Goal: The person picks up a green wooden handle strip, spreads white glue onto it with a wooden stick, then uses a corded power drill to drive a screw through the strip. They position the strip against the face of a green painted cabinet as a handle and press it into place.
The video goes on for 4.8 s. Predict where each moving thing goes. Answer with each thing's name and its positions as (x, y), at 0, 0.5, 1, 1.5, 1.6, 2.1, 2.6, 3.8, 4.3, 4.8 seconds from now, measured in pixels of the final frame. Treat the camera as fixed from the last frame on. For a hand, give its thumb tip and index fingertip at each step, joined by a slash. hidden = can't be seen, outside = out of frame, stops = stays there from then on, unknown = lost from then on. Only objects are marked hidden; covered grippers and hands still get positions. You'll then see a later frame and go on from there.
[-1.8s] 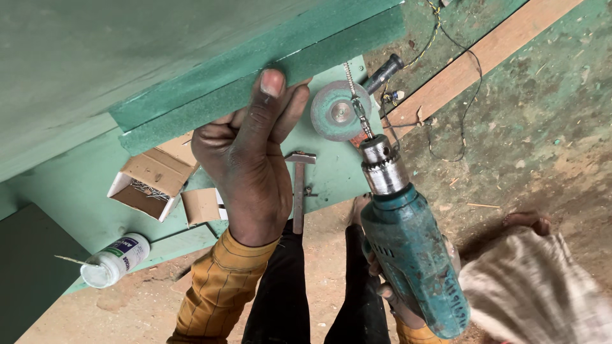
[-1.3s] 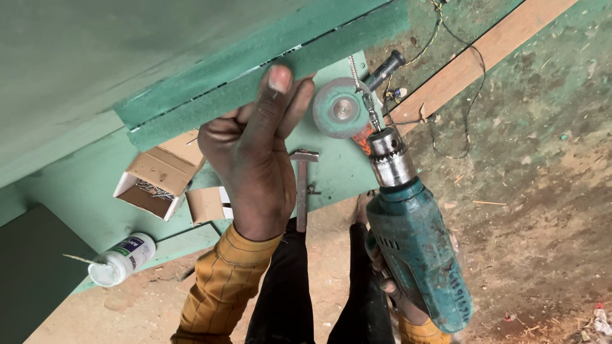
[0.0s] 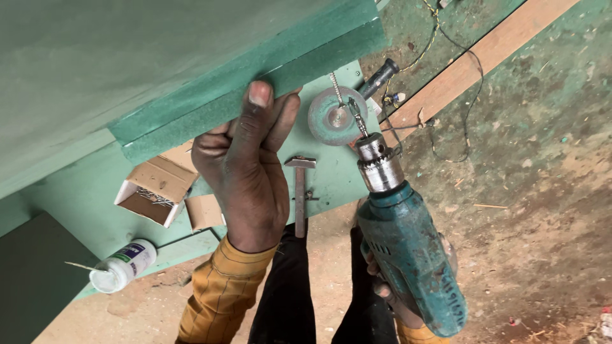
teal corded power drill: (408, 242) (404, 243) (405, 241) (408, 244) (409, 243) (411, 242) (409, 239) (398, 239) (393, 235) (389, 230)
long silver screw: (337, 88) (331, 85) (342, 75) (348, 78) (348, 76) (351, 76) (351, 76) (346, 78) (337, 78) (334, 72)
left hand: (255, 100)/(268, 97) (251, 99)/(262, 89) (252, 101)/(265, 86) (253, 99)/(263, 86) (253, 97)/(265, 86) (250, 95)/(255, 88) (251, 93)/(256, 81) (252, 94)/(254, 77) (250, 93)/(242, 72) (249, 93)/(249, 74)
right hand: (450, 246)/(388, 232) (436, 252)/(392, 229) (448, 245)/(390, 234) (453, 247)/(396, 233) (451, 247)/(394, 234) (454, 249)/(395, 233) (449, 247)/(389, 229) (363, 273)/(425, 245) (363, 270)/(423, 235) (376, 264)/(434, 234)

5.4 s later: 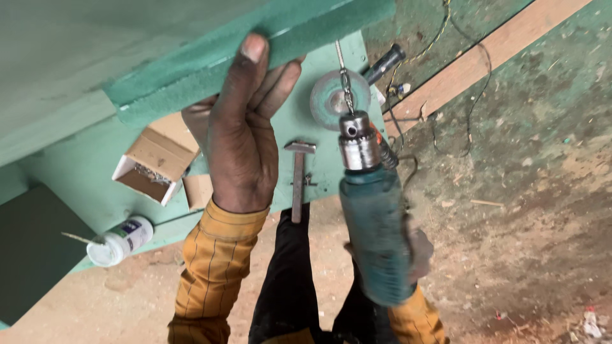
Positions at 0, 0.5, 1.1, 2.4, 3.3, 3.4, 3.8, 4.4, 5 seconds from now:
teal corded power drill: (375, 215) (375, 219) (385, 211) (377, 198) (384, 197) (380, 197) (382, 196) stops
long silver screw: (339, 54) (339, 62) (343, 50) (346, 36) (348, 37) (346, 39) (346, 36) (348, 36) hidden
left hand: (249, 58)/(250, 41) (243, 65)/(254, 46) (243, 65)/(259, 39) (238, 66)/(258, 39) (246, 65)/(259, 39) (245, 62)/(255, 36) (247, 67)/(258, 41) (251, 65)/(251, 43) (257, 66)/(261, 49)
right hand: (345, 246)/(409, 219) (349, 249)/(413, 221) (356, 241)/(423, 213) (363, 220)/(414, 201) (376, 216)/(427, 199) (376, 214)/(425, 199) (366, 217)/(420, 198) (371, 211)/(417, 189) (386, 212)/(424, 187)

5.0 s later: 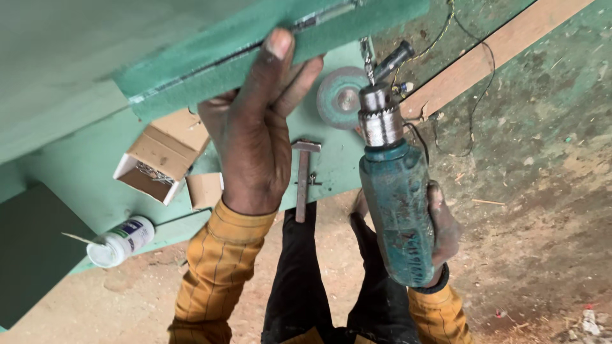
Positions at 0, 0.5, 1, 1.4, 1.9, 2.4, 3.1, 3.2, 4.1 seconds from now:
teal corded power drill: (396, 193) (392, 191) (388, 196) (388, 205) (384, 212) (397, 207) (398, 193) stops
left hand: (273, 59)/(275, 43) (279, 54)/(297, 40) (283, 51)/(296, 42) (279, 50)/(295, 37) (274, 46)/(281, 25) (275, 51)/(279, 25) stops
right hand: (397, 212)/(437, 186) (366, 219)/(405, 191) (358, 224)/(404, 194) (357, 232)/(408, 200) (357, 243)/(417, 206) (392, 228)/(432, 195) (381, 215)/(440, 192) (382, 216)/(438, 191) (396, 206)/(436, 177)

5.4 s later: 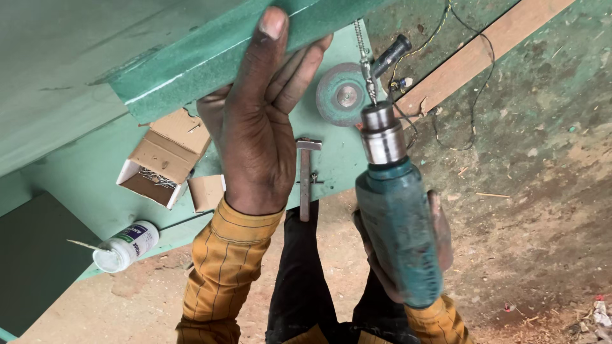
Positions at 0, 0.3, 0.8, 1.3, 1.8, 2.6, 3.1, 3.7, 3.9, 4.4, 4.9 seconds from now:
teal corded power drill: (398, 210) (405, 208) (403, 185) (401, 180) (402, 203) (410, 191) (398, 183) (398, 182) (401, 177) (392, 190) (401, 207)
left hand: (269, 45)/(274, 19) (269, 48)/(274, 24) (270, 51)/(279, 29) (268, 55)/(279, 26) (267, 54)/(276, 29) (271, 52)/(279, 33) (271, 49)/(273, 22) (262, 54)/(272, 19) (262, 49)/(273, 16) (260, 47)/(274, 19) (260, 50)/(271, 13)
right hand: (368, 244)/(428, 200) (374, 243)/(440, 203) (379, 213)/(439, 180) (368, 218)/(435, 174) (371, 238)/(434, 195) (378, 222)/(449, 187) (375, 208)/(439, 174) (375, 218)/(436, 173) (377, 216)/(440, 168) (362, 221)/(420, 173) (380, 234)/(427, 189)

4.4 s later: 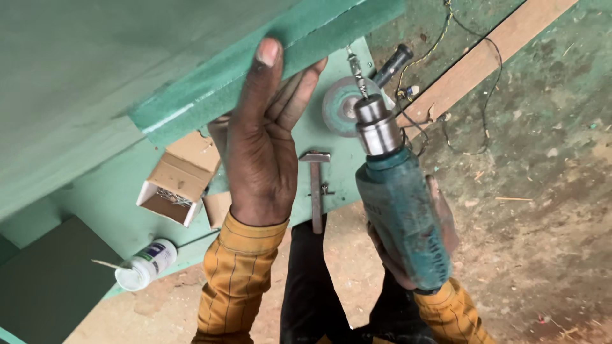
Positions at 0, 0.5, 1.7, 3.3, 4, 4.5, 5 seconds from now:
teal corded power drill: (402, 198) (412, 214) (396, 185) (456, 274) (450, 279) (432, 282) (443, 273)
right hand: (374, 231)/(430, 180) (393, 243)/(439, 196) (379, 219)/(437, 169) (453, 326)/(459, 288) (457, 329)/(459, 290) (445, 335)/(441, 283) (447, 325)/(449, 284)

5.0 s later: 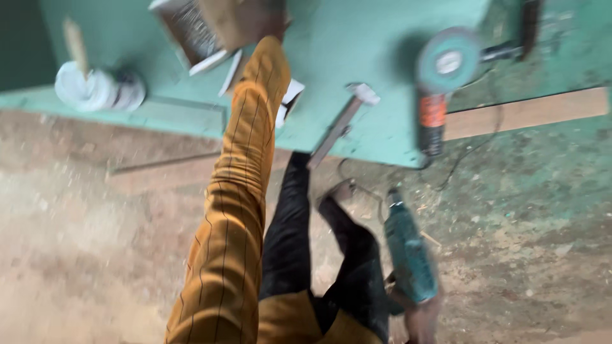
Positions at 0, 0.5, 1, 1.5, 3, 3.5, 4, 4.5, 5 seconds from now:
teal corded power drill: (409, 248) (412, 258) (427, 225) (426, 210) (419, 163) (417, 157) stops
long silver screw: hidden hidden (391, 66) (425, 46) outside outside outside stops
left hand: outside/(266, 3) (254, 2)/(245, 7) (384, 88)/(389, 71) (411, 72)/(421, 58) outside outside outside outside outside
right hand: (391, 290)/(409, 260) (389, 295)/(422, 258) (434, 251)/(435, 218) (458, 216)/(416, 207) (371, 192)/(457, 177) (372, 191)/(435, 168) (371, 193)/(448, 169) (370, 188)/(449, 170) (378, 186)/(449, 171)

